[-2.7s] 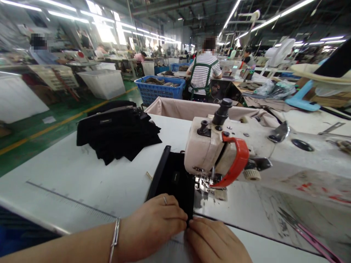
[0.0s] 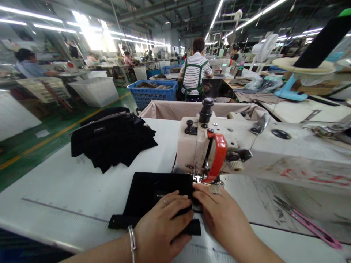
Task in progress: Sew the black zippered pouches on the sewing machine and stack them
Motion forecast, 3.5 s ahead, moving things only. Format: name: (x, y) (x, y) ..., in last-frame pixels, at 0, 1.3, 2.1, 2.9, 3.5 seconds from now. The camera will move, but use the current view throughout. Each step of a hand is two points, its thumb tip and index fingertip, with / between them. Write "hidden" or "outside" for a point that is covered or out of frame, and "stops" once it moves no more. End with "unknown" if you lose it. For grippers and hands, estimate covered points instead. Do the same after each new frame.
black zippered pouch: (159, 201) (163, 173) (164, 175) (164, 170) (165, 163)
left hand: (191, 234)/(198, 216) (188, 196)/(192, 188) (186, 195)/(190, 194) (189, 193)/(193, 193) (192, 181)/(189, 189)
right hand: (207, 204)/(192, 196) (209, 195)/(203, 189) (204, 202)/(198, 195) (200, 197)/(193, 195) (201, 190)/(195, 185)

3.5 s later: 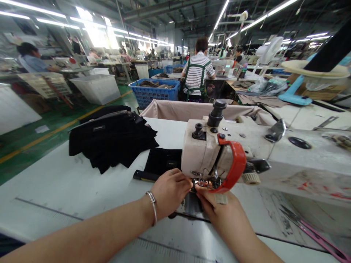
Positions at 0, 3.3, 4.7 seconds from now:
black zippered pouch: (100, 135) (135, 222) outside
left hand: (193, 186)/(191, 194) (130, 233)/(134, 223) (157, 256)/(165, 230)

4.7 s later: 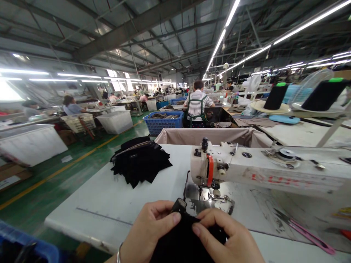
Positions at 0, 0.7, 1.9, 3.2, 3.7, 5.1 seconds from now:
black zippered pouch: (182, 240) (167, 207) (176, 199) (179, 198) (181, 187) (180, 178)
left hand: (183, 217)/(185, 213) (187, 191)/(185, 187) (197, 204)/(203, 201) (197, 216)/(206, 210) (197, 208)/(204, 206) (198, 190)/(199, 196)
right hand: (196, 225)/(202, 235) (189, 214)/(183, 210) (207, 216)/(198, 204) (207, 228)/(200, 226) (210, 219)/(200, 211) (210, 214)/(203, 202)

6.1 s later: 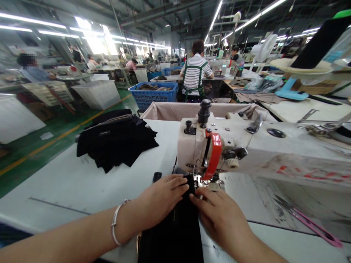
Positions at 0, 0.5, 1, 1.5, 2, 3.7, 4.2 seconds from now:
black zippered pouch: (172, 223) (168, 218) (169, 205) (172, 192) (170, 209) (172, 185) (175, 169)
left hand: (182, 197)/(190, 189) (180, 187)/(190, 184) (166, 250)/(177, 249) (155, 222)/(163, 224) (177, 262)/(189, 256) (184, 229)/(189, 230) (185, 198)/(192, 200)
right hand: (203, 205)/(190, 198) (202, 206)/(189, 194) (204, 244)/(193, 234) (184, 201)/(187, 198) outside unknown

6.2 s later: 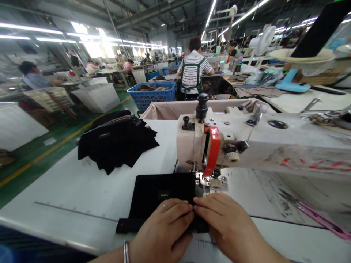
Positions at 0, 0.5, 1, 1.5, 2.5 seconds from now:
black zippered pouch: (163, 203) (166, 182) (170, 163) (167, 169) (167, 163)
left hand: (190, 232)/(199, 216) (191, 203)/(197, 192) (187, 187)/(192, 183) (192, 190)/(196, 190) (191, 179)/(194, 180)
right hand: (211, 212)/(193, 210) (210, 201)/(195, 186) (210, 190)/(209, 181) (202, 194)/(196, 191) (203, 183)/(198, 182)

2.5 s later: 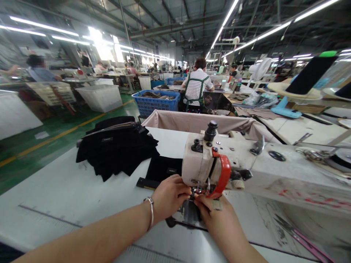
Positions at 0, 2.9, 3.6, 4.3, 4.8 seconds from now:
black zippered pouch: (109, 143) (139, 223) outside outside (142, 218)
left hand: (189, 194)/(192, 196) (158, 248)/(164, 210) outside/(164, 236) outside/(156, 260) (175, 194)/(171, 190)
right hand: (201, 200)/(195, 198) (166, 251)/(162, 243) outside unknown

